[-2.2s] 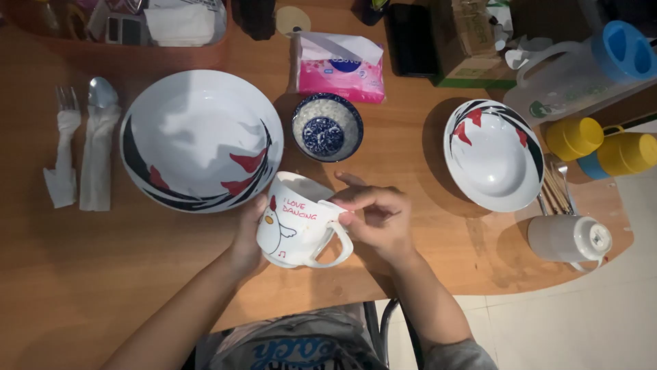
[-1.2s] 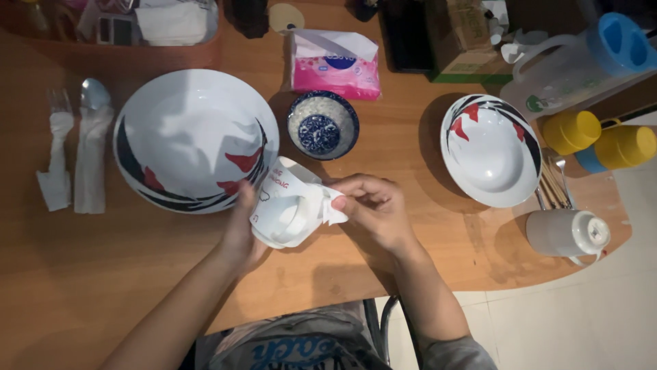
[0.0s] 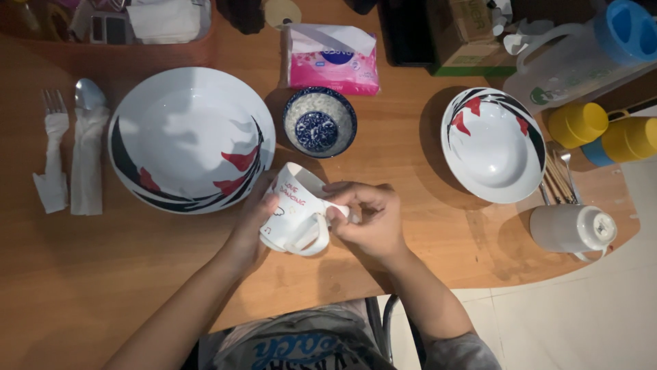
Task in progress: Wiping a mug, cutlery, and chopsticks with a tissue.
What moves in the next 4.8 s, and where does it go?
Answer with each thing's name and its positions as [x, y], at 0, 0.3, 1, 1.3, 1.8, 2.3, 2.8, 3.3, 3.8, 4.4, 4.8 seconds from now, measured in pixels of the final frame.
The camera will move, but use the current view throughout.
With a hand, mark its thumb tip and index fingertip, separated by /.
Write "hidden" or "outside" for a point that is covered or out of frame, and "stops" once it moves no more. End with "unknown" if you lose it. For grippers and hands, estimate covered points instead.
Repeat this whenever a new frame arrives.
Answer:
right hand: [329, 214]/[329, 207] [333, 209]/[328, 203] [329, 217]/[325, 204] [331, 216]/[327, 205] [332, 216]/[329, 206] [332, 214]/[330, 210] [353, 201]/[331, 191] [334, 216]/[325, 201] stops

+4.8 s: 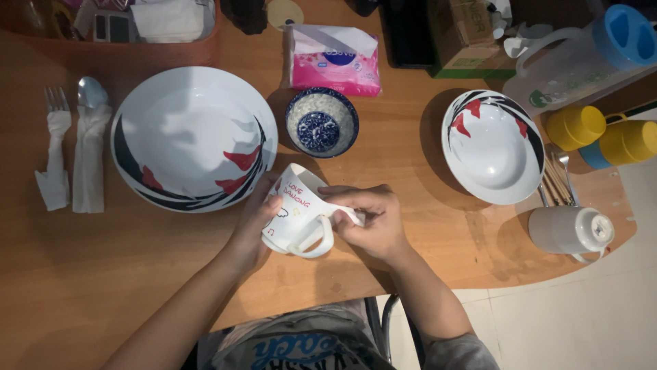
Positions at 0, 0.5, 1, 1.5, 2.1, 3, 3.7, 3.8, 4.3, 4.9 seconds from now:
white mug with chicken print: [297, 211] [295, 210] [296, 208] [296, 210] [290, 204] [270, 180] [277, 184] [274, 193] [273, 186] [250, 190]
folded white tissue: [349, 215] [333, 200] [348, 212] [349, 213] [331, 186] [283, 202] [277, 201] [295, 187] [272, 224] [272, 222]
left hand: [277, 199]/[290, 182] [271, 195]/[290, 175] [276, 198]/[287, 175] [275, 197]/[290, 180] [258, 194]/[282, 175] [219, 171]/[269, 159] [229, 176]/[271, 168] [230, 175]/[269, 164] [222, 174]/[278, 164] [209, 169]/[281, 162]
right hand: [336, 215]/[325, 205] [343, 204]/[327, 195] [334, 213]/[326, 204] [336, 213]/[325, 205] [343, 195]/[332, 182] [293, 292]/[276, 229] [292, 283]/[282, 212] [298, 266]/[298, 187] [290, 293]/[272, 235] [291, 291]/[273, 236]

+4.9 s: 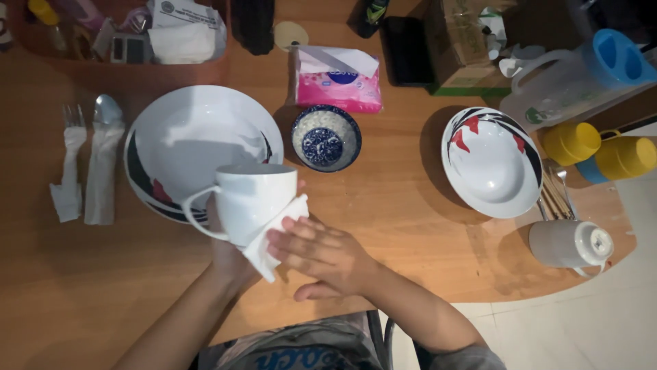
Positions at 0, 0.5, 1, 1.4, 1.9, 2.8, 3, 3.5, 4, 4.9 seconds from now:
white mug with chicken print: [255, 203] [243, 207] [269, 209] [262, 175] [262, 179] [268, 205] [252, 205] [250, 193] [250, 177] [284, 199]
folded white tissue: [275, 235] [288, 211] [312, 195] [287, 214] [315, 191] [324, 191] [323, 201] [293, 247] [304, 258] [367, 187]
left hand: [216, 184]/[285, 177] [229, 189]/[278, 178] [225, 191]/[273, 181] [221, 186]/[271, 169] [239, 218]/[240, 168] [302, 236]/[225, 176] [284, 246]/[217, 181] [233, 209]/[230, 175] [197, 184]/[231, 155] [235, 184]/[273, 165]
right hand: [294, 303]/[276, 248] [296, 290]/[285, 229] [305, 259]/[314, 187] [289, 280]/[281, 231] [340, 211]/[310, 199] [340, 194]/[313, 191] [333, 199]/[309, 194] [320, 206]/[310, 197] [315, 263]/[289, 232] [387, 215]/[390, 218]

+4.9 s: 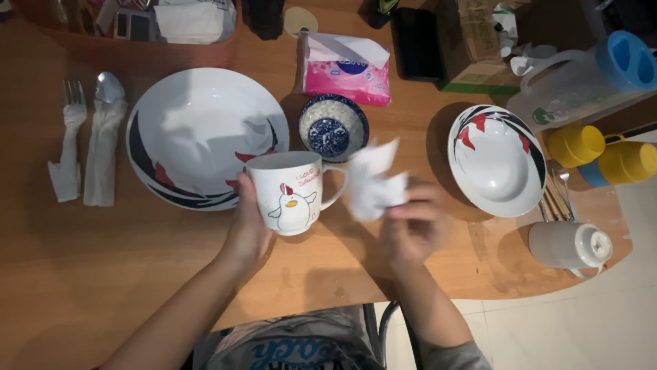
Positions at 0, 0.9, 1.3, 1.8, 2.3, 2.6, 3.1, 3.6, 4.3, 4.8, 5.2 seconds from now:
white mug with chicken print: [287, 192] [276, 190] [279, 192] [272, 189] [284, 191] [274, 195] [283, 200] [297, 190] [298, 190] [294, 191] [273, 200]
folded white tissue: [374, 182] [306, 183] [326, 175] [306, 178] [287, 195] [315, 182] [298, 188] [277, 223] [284, 228] [280, 232] [298, 235]
left hand: [238, 175]/[277, 157] [240, 176]/[284, 164] [226, 175]/[276, 149] [228, 163]/[278, 145] [242, 170]/[283, 153] [223, 168]/[270, 148] [254, 174]/[308, 167] [242, 175]/[288, 157] [237, 175]/[292, 163] [235, 178]/[288, 163] [220, 169]/[281, 152]
right hand: [393, 211]/[396, 214] [297, 247]/[298, 199] [289, 270]/[319, 184] [265, 252]/[312, 169] [245, 284]/[265, 205] [273, 266]/[314, 188] [264, 275]/[296, 188] [243, 316]/[261, 238] [246, 314]/[270, 235] [241, 319]/[263, 240] [264, 301]/[299, 223]

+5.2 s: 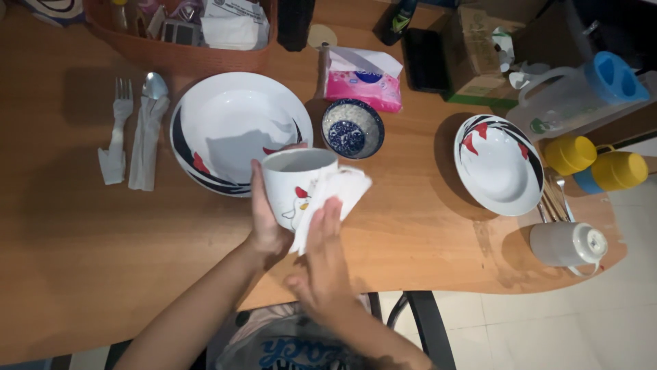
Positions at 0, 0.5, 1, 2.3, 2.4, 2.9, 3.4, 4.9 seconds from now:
white mug with chicken print: [299, 187] [299, 186] [305, 189] [335, 211] [343, 216] [336, 238] stops
folded white tissue: [333, 200] [304, 238] [312, 246] [425, 216] stops
left hand: [251, 160]/[304, 150] [243, 164]/[291, 144] [256, 189]/[289, 150] [316, 214]/[330, 188] [330, 228]/[332, 187] [317, 272]/[331, 206] [310, 156]/[320, 139] [182, 159]/[178, 142]
right hand: [288, 277]/[320, 211] [328, 277]/[307, 231] [338, 249]/[320, 225] [415, 216]/[399, 207] [393, 221]/[379, 214] [375, 249]/[368, 245] [419, 183]/[406, 171] [341, 129]/[332, 118]

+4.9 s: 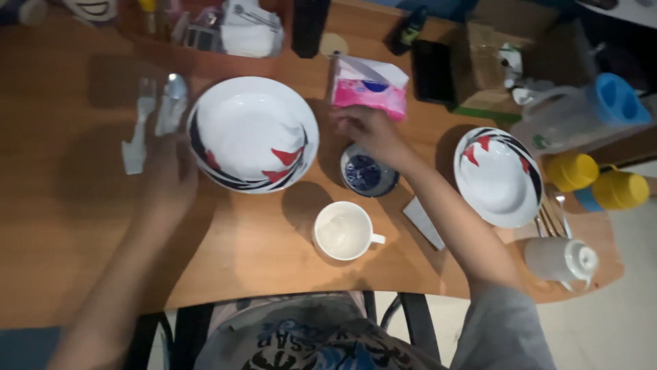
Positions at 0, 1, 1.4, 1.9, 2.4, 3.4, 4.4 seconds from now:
large white plate with red and black pattern: [253, 135] [244, 172] [236, 177] stops
metal spoon with tissue wrap: [169, 113] [169, 113] [169, 113] [155, 141] [150, 154] [135, 272] [159, 266]
left hand: [187, 152]/[184, 135] [187, 199]/[183, 181] [155, 174]/[154, 157] [169, 176]/[146, 166] [152, 184]/[141, 182] [128, 280]/[110, 291] [135, 267]/[115, 264]
right hand: [342, 125]/[333, 115] [306, 151]/[304, 141] [229, 119]/[200, 111] [173, 136]/[150, 131] [149, 148]/[145, 143] [135, 267]/[126, 248] [158, 251]/[152, 238]

